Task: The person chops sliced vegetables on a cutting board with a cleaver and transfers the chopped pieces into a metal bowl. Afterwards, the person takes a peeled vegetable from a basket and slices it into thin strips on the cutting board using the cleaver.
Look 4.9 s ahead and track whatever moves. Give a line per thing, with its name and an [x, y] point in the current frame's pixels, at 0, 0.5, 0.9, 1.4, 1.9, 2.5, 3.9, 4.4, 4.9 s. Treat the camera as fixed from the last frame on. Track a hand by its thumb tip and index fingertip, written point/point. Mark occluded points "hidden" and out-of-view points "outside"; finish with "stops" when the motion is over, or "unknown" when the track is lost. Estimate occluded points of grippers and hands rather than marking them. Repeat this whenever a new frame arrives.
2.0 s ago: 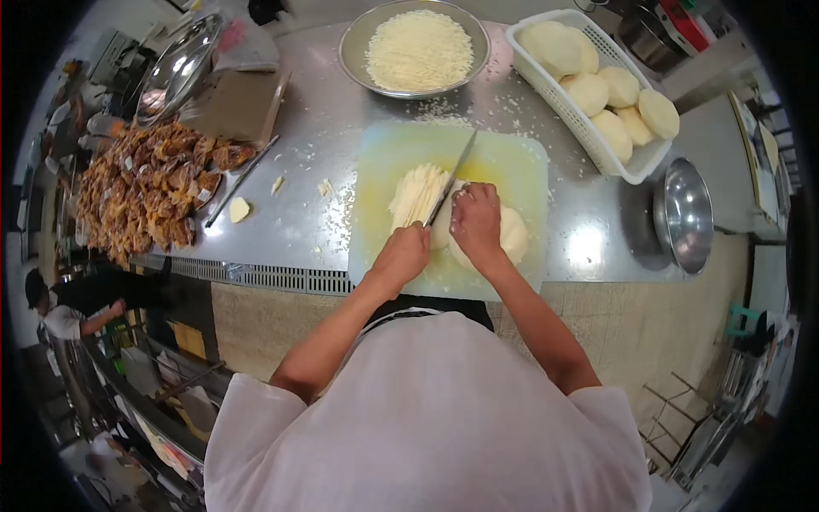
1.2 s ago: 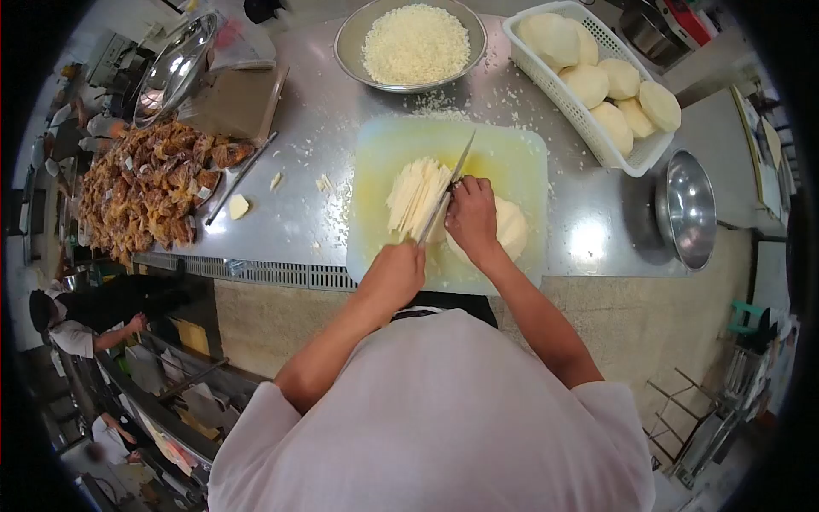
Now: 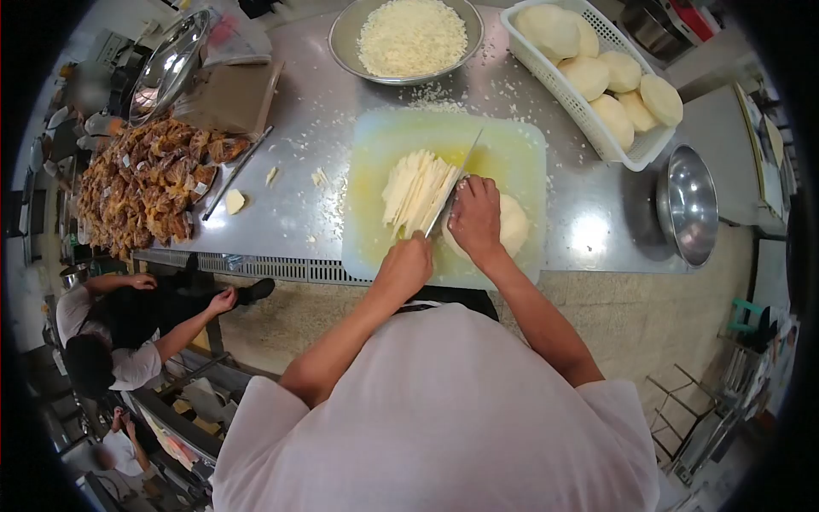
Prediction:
left hand: [429, 238]/[421, 250] [427, 245]/[418, 254] [430, 253]/[421, 261] [430, 249]/[421, 259] [430, 250]/[419, 259] [434, 250]/[426, 254] [424, 231]/[416, 233] [423, 235]/[416, 242] [427, 245]/[420, 252]

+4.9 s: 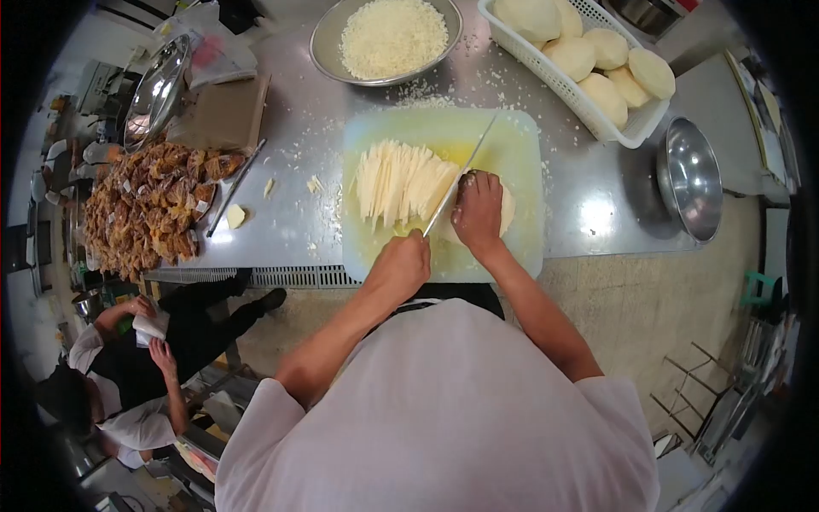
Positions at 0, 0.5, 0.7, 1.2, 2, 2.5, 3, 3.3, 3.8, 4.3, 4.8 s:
steel cleaver: [461, 175] [461, 173] [462, 178] [462, 179] [468, 186] [471, 183] [474, 185] [477, 186] [479, 181] [470, 180] [471, 185]
left hand: [423, 243]/[417, 251] [426, 230]/[418, 241] [427, 236]/[420, 245] [431, 235]/[425, 242] [436, 241]/[429, 251] [441, 247]/[432, 256] [445, 245]/[436, 254] [445, 244]/[438, 256] [451, 251]/[444, 260] [446, 235]/[439, 245] [439, 237]/[434, 233]
right hand: [463, 198]/[465, 183] [463, 193]/[464, 176] [466, 197]/[467, 179] [474, 201]/[474, 185] [474, 199]/[474, 183] [475, 202]/[476, 185] [480, 205]/[478, 189] [478, 207]/[480, 188] [478, 211]/[480, 192] [484, 199]/[480, 193] [498, 211]/[495, 207]

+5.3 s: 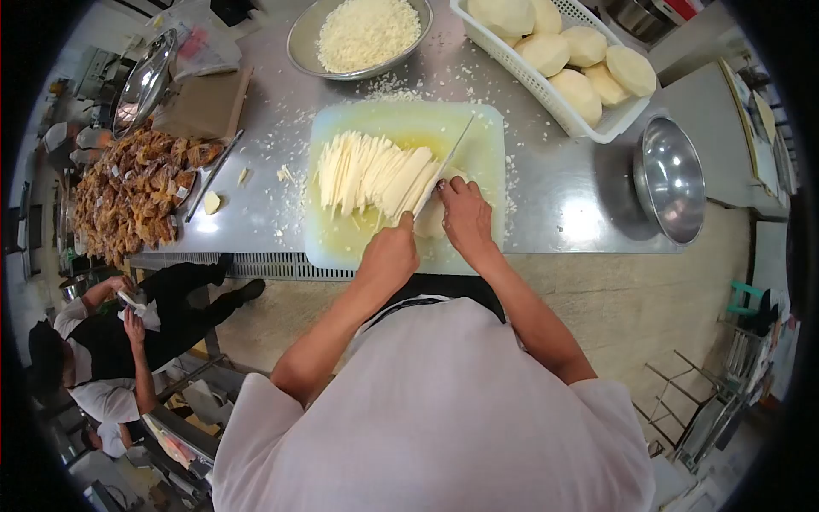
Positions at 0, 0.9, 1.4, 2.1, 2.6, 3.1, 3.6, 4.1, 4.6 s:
steel cleaver: [444, 166] [448, 170] [449, 166] [454, 176] [457, 172] [461, 174] [462, 177] [465, 184] [472, 181]
stack of pale vegetable slices: [445, 204] [448, 204] [452, 205] [454, 207] [456, 208] [461, 213] [462, 214] [464, 215] [468, 219]
left hand: [408, 233]/[403, 227] [410, 237]/[407, 238] [413, 229]/[410, 228] [416, 245]/[414, 243] [421, 235]/[418, 234] [423, 245]/[418, 243] [424, 235]/[421, 233] [430, 238]/[425, 240] [433, 245]/[427, 246]
right hand: [449, 198]/[443, 186] [452, 200]/[447, 188] [454, 201]/[447, 184] [457, 208]/[452, 193] [459, 208]/[452, 192] [464, 213]/[459, 205] [465, 215]/[457, 205] [467, 217]/[461, 207] [469, 218]/[466, 212]

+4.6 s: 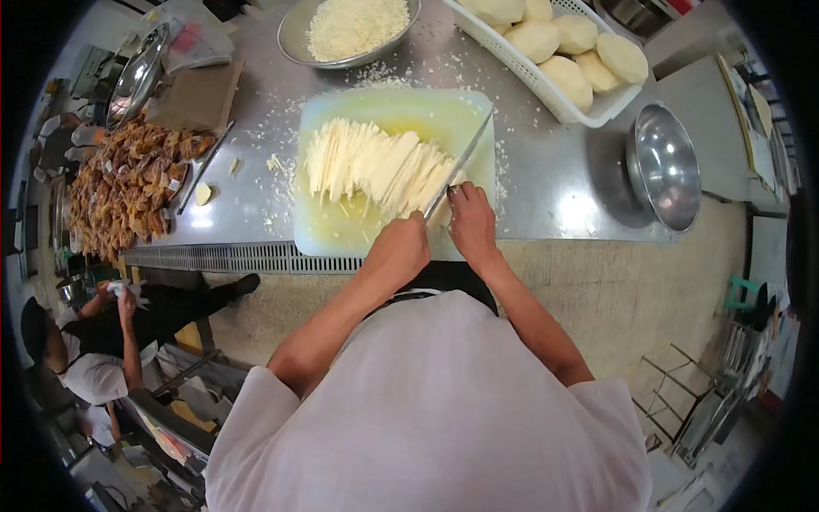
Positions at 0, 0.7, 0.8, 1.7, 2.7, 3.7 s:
steel cleaver: [459, 164] [461, 170] [461, 164] [466, 167] [471, 171] [482, 166]
left hand: [420, 229]/[415, 230] [424, 232]/[423, 230] [425, 225]/[422, 225] [432, 226]/[429, 227] [437, 225]/[434, 226] [449, 229]/[446, 227]
right hand: [458, 203]/[455, 196] [460, 207]/[454, 197] [459, 207]/[454, 198] [462, 207]/[457, 200] [470, 207]/[468, 204] [481, 208]/[477, 204]

